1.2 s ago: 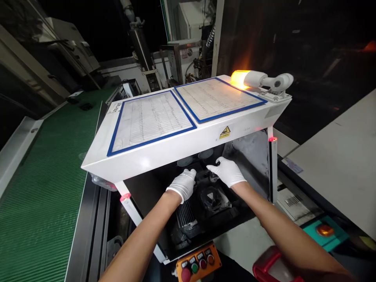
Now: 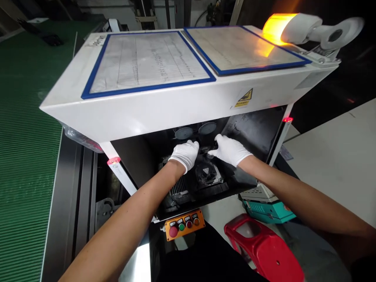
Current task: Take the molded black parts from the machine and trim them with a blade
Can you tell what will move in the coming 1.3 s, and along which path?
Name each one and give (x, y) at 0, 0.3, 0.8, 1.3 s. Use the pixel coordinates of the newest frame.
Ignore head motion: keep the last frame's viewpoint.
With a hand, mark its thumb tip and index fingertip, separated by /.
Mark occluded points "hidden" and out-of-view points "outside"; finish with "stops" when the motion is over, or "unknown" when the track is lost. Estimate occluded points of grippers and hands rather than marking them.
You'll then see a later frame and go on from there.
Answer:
left hand: (189, 154)/(194, 148) (201, 149)/(193, 149) (194, 149)/(193, 148) (199, 143)/(193, 149)
right hand: (209, 153)/(217, 144) (211, 142)/(216, 143) stops

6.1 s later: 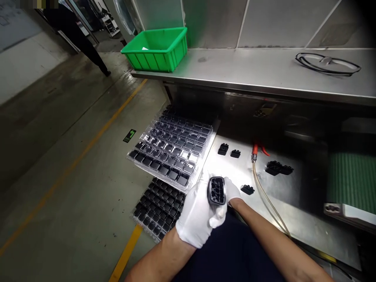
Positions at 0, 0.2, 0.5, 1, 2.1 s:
black molded plastic part: (217, 190) (231, 193) (246, 192) (270, 199) (261, 193)
trimming knife: hidden hidden (264, 190) (276, 230) (316, 216)
left hand: (207, 169)/(223, 193) (219, 168)/(231, 185) (234, 166)/(246, 184) (266, 176)/(273, 188) (252, 167)/(270, 185)

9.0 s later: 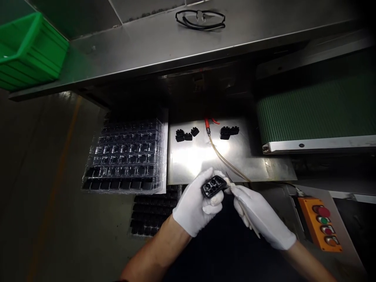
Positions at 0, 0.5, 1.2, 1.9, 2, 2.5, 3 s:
black molded plastic part: (214, 186) (217, 190) (216, 195) (211, 191) (210, 191) (213, 193) (213, 190)
trimming knife: (236, 195) (236, 194) (240, 223) (253, 206) (241, 208) (262, 184) (256, 186)
right hand: (230, 186)/(226, 193) (228, 183)/(230, 197) (232, 218)/(219, 206) (236, 201)/(229, 192) (229, 204)/(220, 191) (241, 183)/(251, 201) (239, 185)/(241, 201)

